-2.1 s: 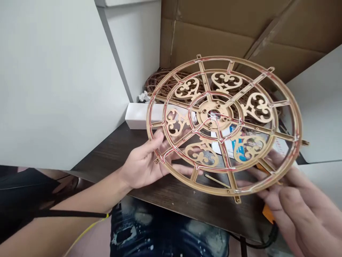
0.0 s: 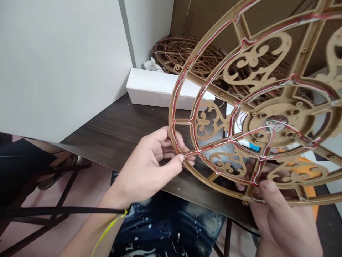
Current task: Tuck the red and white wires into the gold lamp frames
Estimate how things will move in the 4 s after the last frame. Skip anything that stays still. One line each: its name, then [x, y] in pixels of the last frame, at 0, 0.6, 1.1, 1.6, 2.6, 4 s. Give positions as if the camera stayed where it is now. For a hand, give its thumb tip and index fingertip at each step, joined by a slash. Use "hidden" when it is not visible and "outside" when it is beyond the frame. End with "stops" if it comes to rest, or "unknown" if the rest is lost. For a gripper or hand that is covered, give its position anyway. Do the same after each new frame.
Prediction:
gold round lamp frame with red and white wires: [271, 113] [227, 105] [226, 103] [210, 108] [206, 108] [203, 108]
left hand: [189, 156]/[185, 149] [182, 155]/[177, 145] [181, 155]/[176, 143] [180, 156]/[180, 142] [178, 157]/[177, 143] [176, 156]/[175, 144]

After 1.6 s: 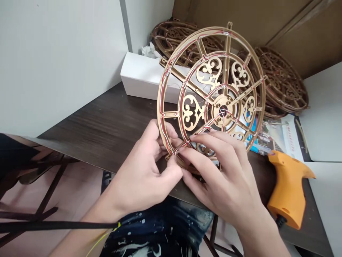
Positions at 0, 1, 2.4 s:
gold round lamp frame with red and white wires: [217, 106] [213, 105] [209, 106]
left hand: [180, 157]/[182, 143] [177, 158]/[178, 143] [175, 157]/[175, 144]
right hand: [187, 162]/[183, 150] [184, 161]/[180, 152] [180, 160]/[182, 151]

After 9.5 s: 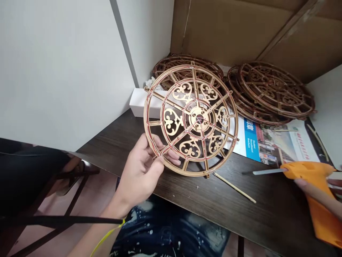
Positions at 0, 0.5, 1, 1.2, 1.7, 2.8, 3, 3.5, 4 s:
gold round lamp frame with red and white wires: [194, 119] [189, 125] [200, 127] [202, 131] [203, 135] [213, 151] [209, 151] [207, 150] [204, 149]
left hand: [167, 153]/[163, 149] [166, 154]/[164, 138] [172, 159]/[168, 124] [173, 159]/[170, 122] [170, 153]/[171, 123] [169, 157]/[173, 127] [169, 156]/[174, 130] [170, 155]/[178, 137] [168, 155]/[176, 143]

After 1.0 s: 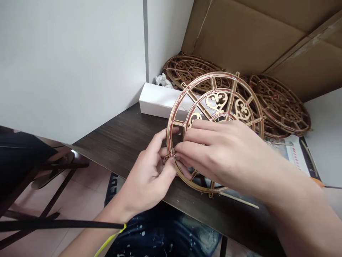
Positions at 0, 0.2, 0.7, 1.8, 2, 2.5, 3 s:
gold round lamp frame with red and white wires: [217, 133] [218, 137] [219, 141] [228, 160] [224, 159] [221, 158] [217, 156]
left hand: [181, 163]/[181, 126] [182, 163]/[184, 124] [180, 157]/[184, 125] [179, 161]/[186, 130] [178, 160]/[185, 133] [179, 158]/[189, 141] [176, 158]/[186, 146]
right hand: [181, 152]/[188, 157] [184, 151]/[197, 159] [184, 149]/[196, 158] [184, 152]/[196, 154] [181, 153]/[191, 153] [184, 153]/[197, 156] [186, 152]/[194, 160]

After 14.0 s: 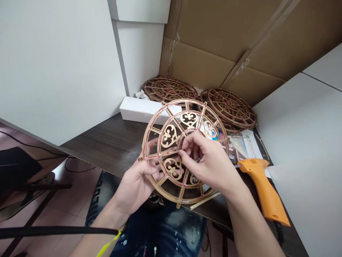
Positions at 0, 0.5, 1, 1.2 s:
gold round lamp frame with red and white wires: [187, 150] [186, 155] [183, 158] [182, 159]
left hand: [161, 170]/[162, 136] [161, 165]/[166, 135] [165, 159]/[162, 135] [166, 161]/[162, 134]

